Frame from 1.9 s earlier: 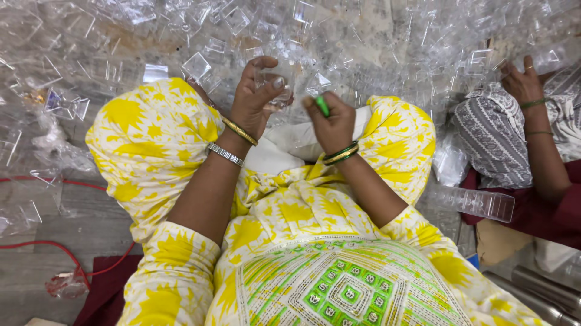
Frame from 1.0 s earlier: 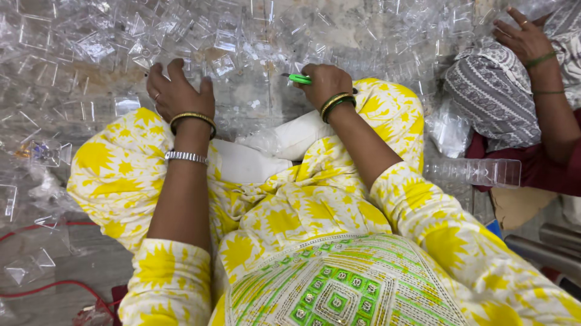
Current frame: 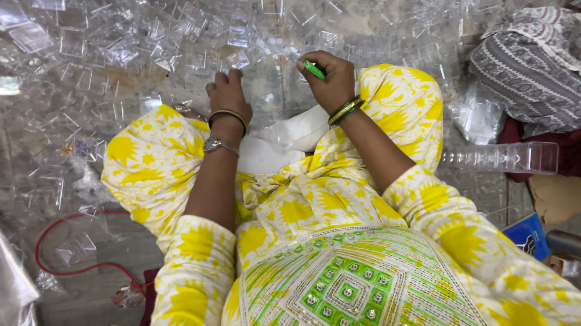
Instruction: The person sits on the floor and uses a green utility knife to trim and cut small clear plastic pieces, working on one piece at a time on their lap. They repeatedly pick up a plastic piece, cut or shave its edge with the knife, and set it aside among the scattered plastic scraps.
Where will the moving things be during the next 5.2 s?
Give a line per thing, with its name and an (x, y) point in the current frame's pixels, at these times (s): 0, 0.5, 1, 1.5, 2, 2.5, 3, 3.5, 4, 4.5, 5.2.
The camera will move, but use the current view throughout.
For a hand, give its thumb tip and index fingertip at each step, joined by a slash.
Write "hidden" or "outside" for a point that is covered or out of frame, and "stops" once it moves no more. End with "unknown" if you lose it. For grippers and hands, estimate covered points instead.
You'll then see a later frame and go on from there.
green utility knife: (314, 70) (295, 102) (272, 90) (266, 95) (283, 96) (279, 99) (259, 99) (273, 99) (280, 95) (314, 60) (317, 62)
small clear plastic box: (231, 65) (263, 107) (244, 98) (238, 104) (247, 107) (242, 111) (229, 110) (241, 107) (245, 99) (304, 69) hidden
left hand: (250, 103)/(242, 69) (261, 102)/(258, 86) (208, 79)/(249, 86) (205, 88)/(235, 91) (227, 88)/(236, 89) (225, 93)/(229, 95) (208, 91)/(215, 98) (223, 94)/(223, 103) (198, 85)/(227, 73) (192, 86)/(213, 83) (208, 90)/(221, 88)
right hand: (299, 66)/(301, 59) (276, 111)/(274, 109) (274, 87)/(286, 100) (266, 92)/(284, 105) (267, 101)/(273, 108) (262, 102)/(269, 108) (262, 102)/(268, 110) (255, 107)/(259, 103) (270, 98)/(268, 103) (318, 61)/(308, 47) (324, 65)/(312, 53)

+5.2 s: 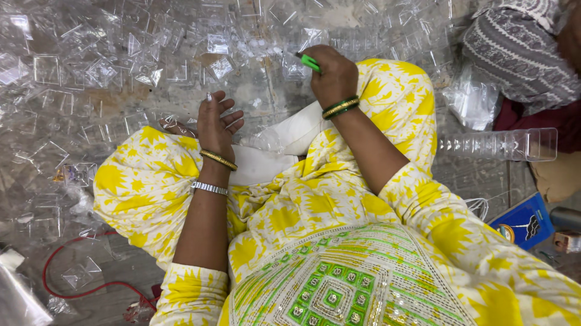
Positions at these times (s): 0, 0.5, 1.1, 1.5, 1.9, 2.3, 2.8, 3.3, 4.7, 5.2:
green utility knife: (310, 62) (318, 67) (315, 67) (314, 68) (291, 101) (283, 103) (268, 105) (260, 119) (290, 96) (288, 97)
small clear plastic box: hidden hidden hidden (181, 85) (222, 97) (253, 116) (234, 124) (226, 122) (254, 115) (251, 112)
left hand: (210, 98)/(221, 94) (206, 86)/(197, 73) (206, 109)/(198, 75) (201, 108)/(204, 92) (233, 106)/(216, 91) (236, 116)/(233, 105) (216, 106)/(231, 118) (204, 107)/(226, 123) (231, 113)/(235, 117) (233, 115)/(234, 101)
right hand: (316, 63)/(305, 54) (313, 63)/(309, 56) (305, 66)/(303, 60) (303, 67)/(301, 63) (274, 102)/(274, 92) (266, 109)/(267, 106) (267, 108)/(268, 105) (259, 118)/(268, 118) (274, 106)/(275, 107) (272, 109)/(278, 110)

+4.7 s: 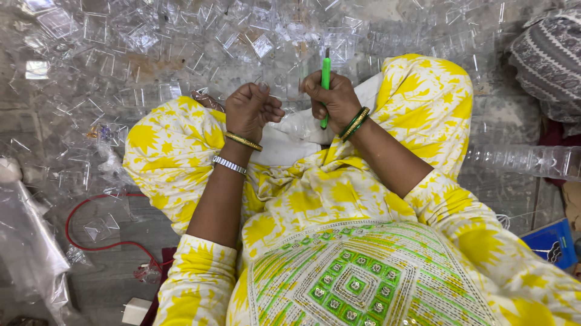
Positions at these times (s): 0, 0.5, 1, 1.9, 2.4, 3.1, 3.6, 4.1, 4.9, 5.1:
green utility knife: (326, 77) (324, 78) (331, 79) (301, 78) (289, 104) (289, 109) stops
small clear plastic box: (286, 92) (285, 88) (274, 71) (262, 87) (265, 88) (269, 94) stops
left hand: (264, 87)/(267, 92) (267, 88)/(269, 74) (279, 96)/(256, 73) (245, 78)/(253, 65) (265, 83)/(258, 67) (258, 80)/(261, 71) stops
right hand: (308, 86)/(308, 87) (306, 88)/(311, 90) (308, 82)/(307, 63) (297, 87)/(297, 80) (273, 119)/(301, 113) (273, 120)/(300, 115) (270, 119)/(297, 121) (271, 117)/(297, 118) (273, 119)/(296, 114) (275, 122)/(298, 117)

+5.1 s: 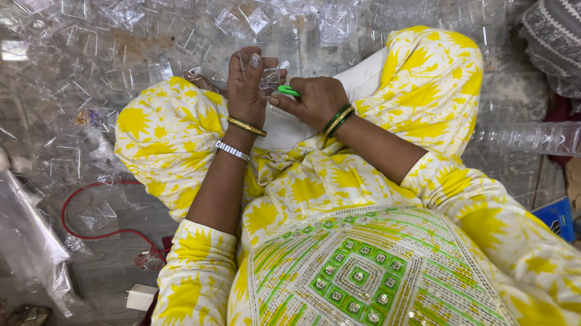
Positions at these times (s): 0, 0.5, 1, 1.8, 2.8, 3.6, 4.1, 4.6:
green utility knife: (289, 91) (289, 91) (283, 82) (282, 90) (279, 76) (279, 84) (311, 66) (314, 63)
small clear plastic box: (264, 75) (265, 75) (262, 73) (263, 81) (259, 76) (260, 79) (269, 70) (279, 78)
left hand: (254, 59)/(257, 50) (251, 55)/(257, 51) (236, 56)/(258, 53) (241, 54)/(275, 60) (228, 51)/(276, 61) (232, 55)/(272, 66) (247, 58)/(264, 61) (248, 55)/(277, 66)
right hand: (273, 104)/(297, 99) (272, 103)/(285, 93) (285, 85)/(286, 80) (290, 98)/(285, 84) (291, 81)/(282, 69) (285, 87)/(279, 77) (299, 72)/(296, 57) (301, 72)/(302, 77)

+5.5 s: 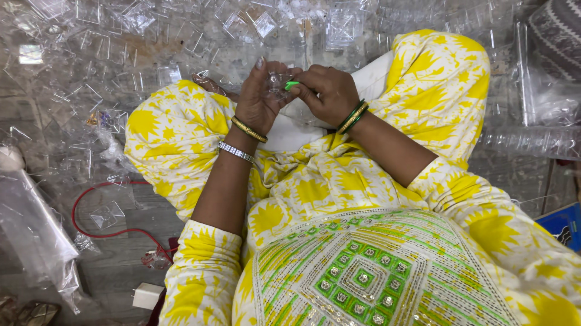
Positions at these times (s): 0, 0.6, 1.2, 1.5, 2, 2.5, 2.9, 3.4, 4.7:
green utility knife: (291, 85) (288, 94) (297, 90) (295, 90) (295, 93) (297, 89) (292, 87) (294, 91) (320, 76)
small clear plastic box: (277, 82) (275, 89) (274, 79) (273, 77) (274, 78) (274, 76) (270, 71) (273, 74) (283, 76)
left hand: (255, 61)/(280, 68) (256, 64)/(282, 77) (273, 70)/(269, 61) (276, 70)/(268, 61) (272, 70)/(269, 62) (263, 67)/(267, 60) (252, 66)/(262, 55) (248, 67)/(263, 57) (261, 73)/(268, 55)
right hand: (293, 87)/(295, 82) (292, 96)/(296, 94) (281, 104)/(305, 99) (275, 106)/(305, 102) (276, 107)/(303, 102) (276, 102)/(298, 96) (277, 93)/(294, 97) (276, 100)/(300, 103) (303, 80)/(303, 81)

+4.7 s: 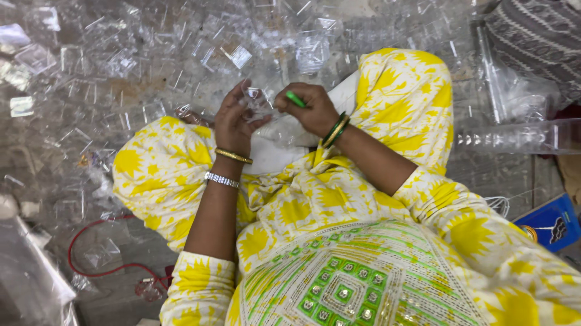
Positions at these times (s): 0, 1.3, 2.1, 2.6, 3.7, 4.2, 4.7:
green utility knife: (295, 99) (301, 75) (321, 50) (299, 85) (296, 77) (295, 78) (293, 100)
small clear plastic box: (260, 102) (253, 94) (312, 59) hidden hidden hidden hidden
small clear plastic box: hidden hidden hidden hidden (195, 87) (257, 90) (255, 108)
left hand: (239, 101)/(245, 83) (242, 101)/(234, 75) (241, 95)/(237, 83) (192, 62)/(163, 49) (214, 99)/(212, 96) (239, 97)/(239, 89) (225, 93)/(249, 100)
right hand: (279, 104)/(279, 105) (293, 79)/(291, 90) (327, 54)/(321, 46) (282, 88)/(289, 97) (278, 85)/(285, 91) (279, 81)/(274, 69) (277, 108)/(276, 106)

